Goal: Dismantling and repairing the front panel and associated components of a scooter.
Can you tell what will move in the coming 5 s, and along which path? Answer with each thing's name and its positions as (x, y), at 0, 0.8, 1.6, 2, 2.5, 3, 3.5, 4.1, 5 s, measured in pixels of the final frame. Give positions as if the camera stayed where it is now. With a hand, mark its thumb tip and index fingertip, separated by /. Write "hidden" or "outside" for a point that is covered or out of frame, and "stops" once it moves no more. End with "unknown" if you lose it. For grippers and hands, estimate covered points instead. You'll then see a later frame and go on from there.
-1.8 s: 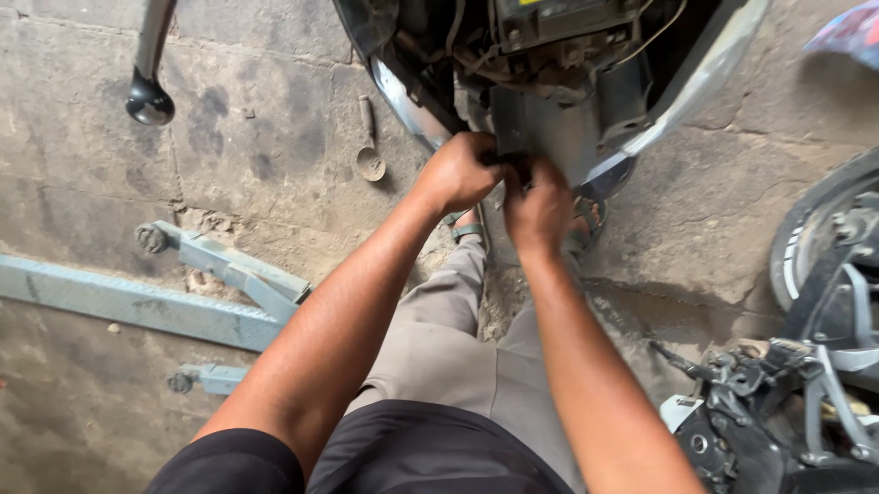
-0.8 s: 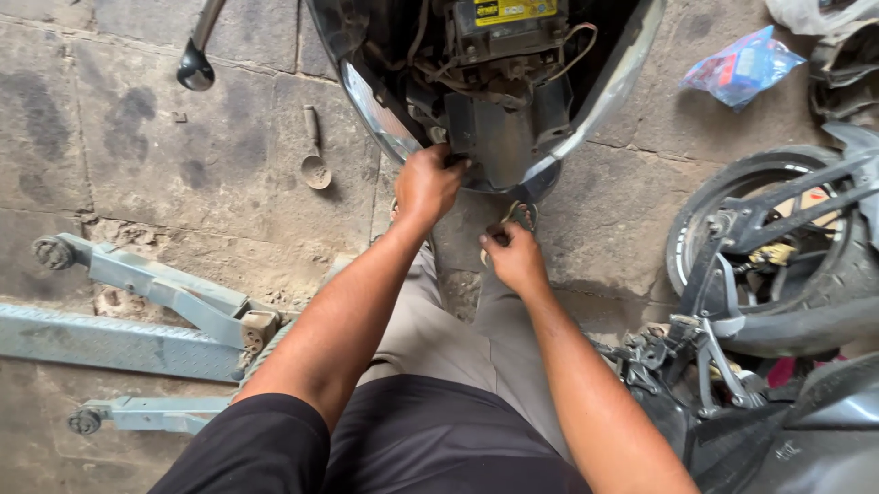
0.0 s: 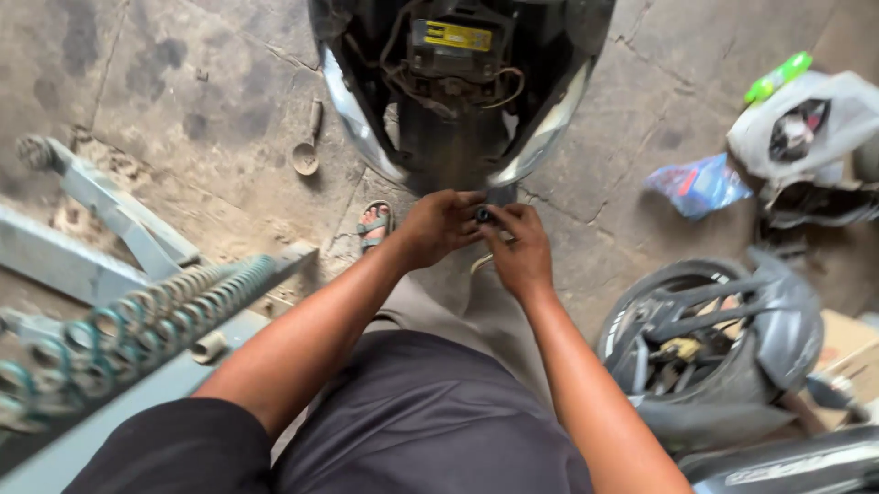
small black rubber grommet: (483, 215) (486, 169) (480, 168) (480, 167) (477, 166) (485, 166) (484, 164) (488, 165) (498, 164)
left hand: (461, 198)/(486, 199) (482, 169)/(469, 161) (484, 165)/(469, 164) (485, 165)/(469, 161) (482, 165)/(470, 158) (488, 170)/(469, 159) (488, 166)/(468, 151) (492, 166)/(471, 150) (499, 162)/(473, 147)
right hand: (481, 230)/(488, 207) (497, 170)/(501, 161) (490, 165)/(497, 162) (496, 168)/(499, 170) (493, 170)/(500, 175) (495, 165)/(501, 162) (496, 167)/(501, 162) (500, 163)/(501, 153) (496, 166)/(496, 165)

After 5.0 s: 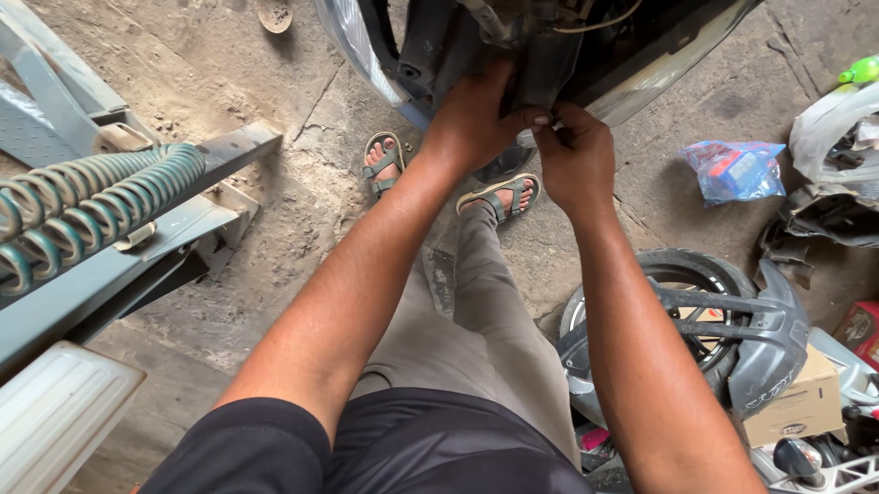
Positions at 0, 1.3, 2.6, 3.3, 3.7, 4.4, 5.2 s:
small black rubber grommet: (544, 117) (557, 130) (535, 116) (530, 117) (521, 122) (528, 121) hidden
left hand: (546, 116)/(514, 79) (534, 136)/(544, 129) (529, 120)/(520, 116) (527, 120)/(522, 114) (525, 122)/(510, 113) (529, 116)/(517, 114) (420, 37)/(389, 14)
right hand: (540, 120)/(538, 116) (554, 133)/(561, 117) (544, 119)/(549, 116) (544, 122)/(545, 115) (539, 128)/(544, 115) (532, 132)/(543, 107) (559, 90)/(563, 92)

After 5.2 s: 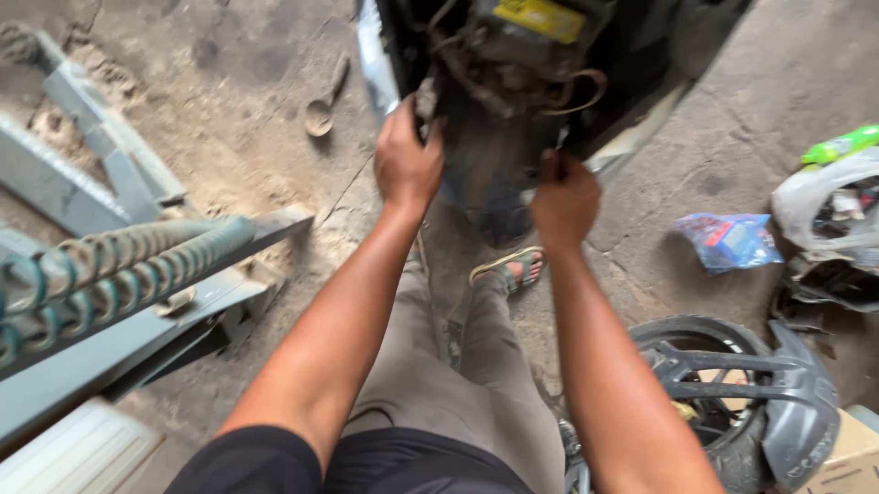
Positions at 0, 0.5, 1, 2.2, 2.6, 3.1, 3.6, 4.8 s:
left hand: (440, 116)/(418, 103) (439, 114)/(425, 121) (423, 148)/(417, 128) (428, 160)/(422, 135) (423, 163)/(417, 136) (422, 173)/(416, 148) (427, 166)/(423, 138) (437, 270)/(434, 233)
right hand: (548, 152)/(551, 156) (539, 156)/(548, 157) (540, 153)/(544, 163) (510, 160)/(535, 173) (516, 161)/(539, 172) (510, 165)/(533, 179) (506, 167)/(534, 171) (712, 314)/(722, 306)

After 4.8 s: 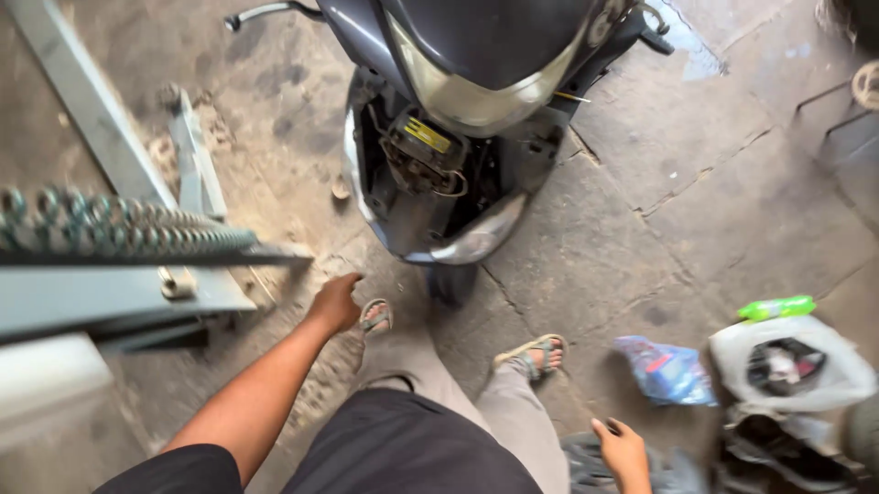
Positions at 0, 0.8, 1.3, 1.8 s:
left hand: (353, 301)/(362, 274) (542, 200)/(526, 183) (437, 199)/(436, 207) (398, 125)/(377, 125)
right hand: (597, 419)/(614, 418) (671, 213)/(672, 203) outside (394, 2)/outside

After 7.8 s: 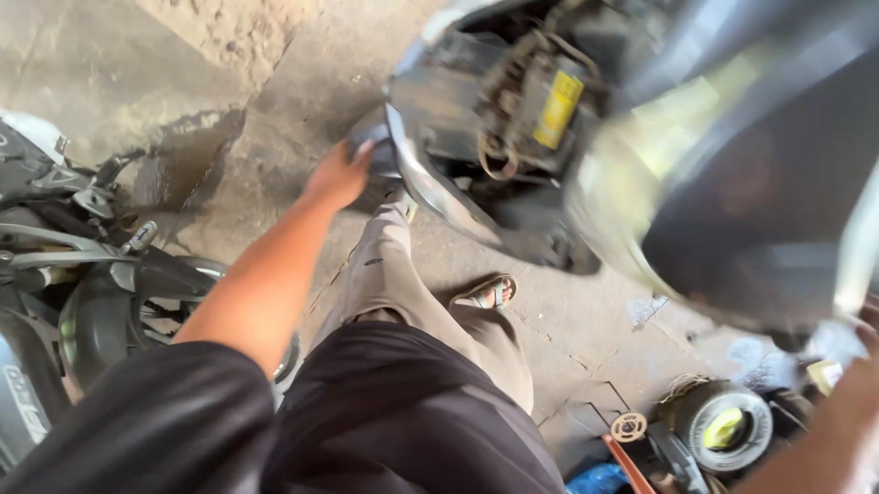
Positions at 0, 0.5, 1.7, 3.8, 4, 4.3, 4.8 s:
crumpled yellow plastic bag: hidden hidden hidden outside outside (845, 376) (612, 472)
left hand: (369, 145)/(342, 139) (377, 354)/(347, 343) (496, 343)/(470, 332) outside outside (867, 380)/(836, 331) (623, 470)/(594, 448)
right hand: (856, 321)/(826, 322) (783, 357)/(767, 353) outside unknown

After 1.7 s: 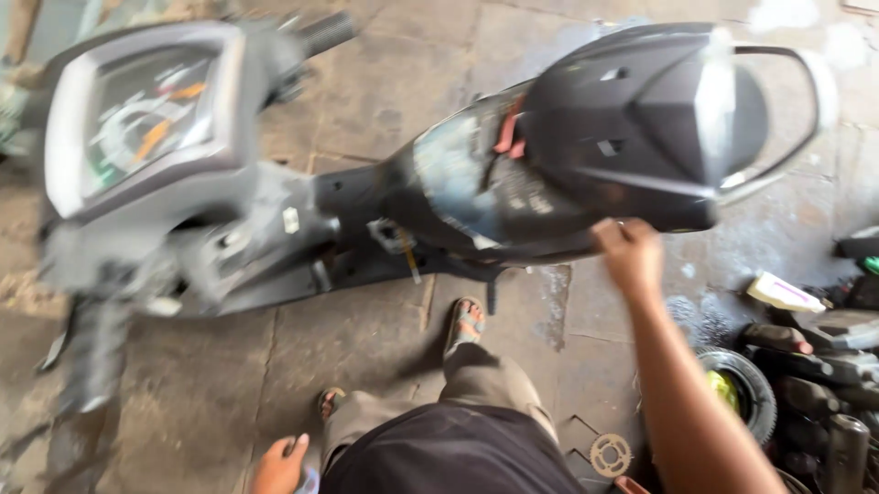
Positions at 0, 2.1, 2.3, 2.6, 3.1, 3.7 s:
dark grey scooter front panel: (625, 126) hidden hidden (696, 102) (648, 131) (675, 125)
crumpled yellow plastic bag: hidden (720, 95) (653, 136) (511, 301) outside (482, 436)
left hand: (304, 434)/(290, 436) (723, 119)/(706, 57) (665, 142)/(631, 96) (522, 294)/(478, 270) outside/(453, 491) (491, 430)/(462, 417)

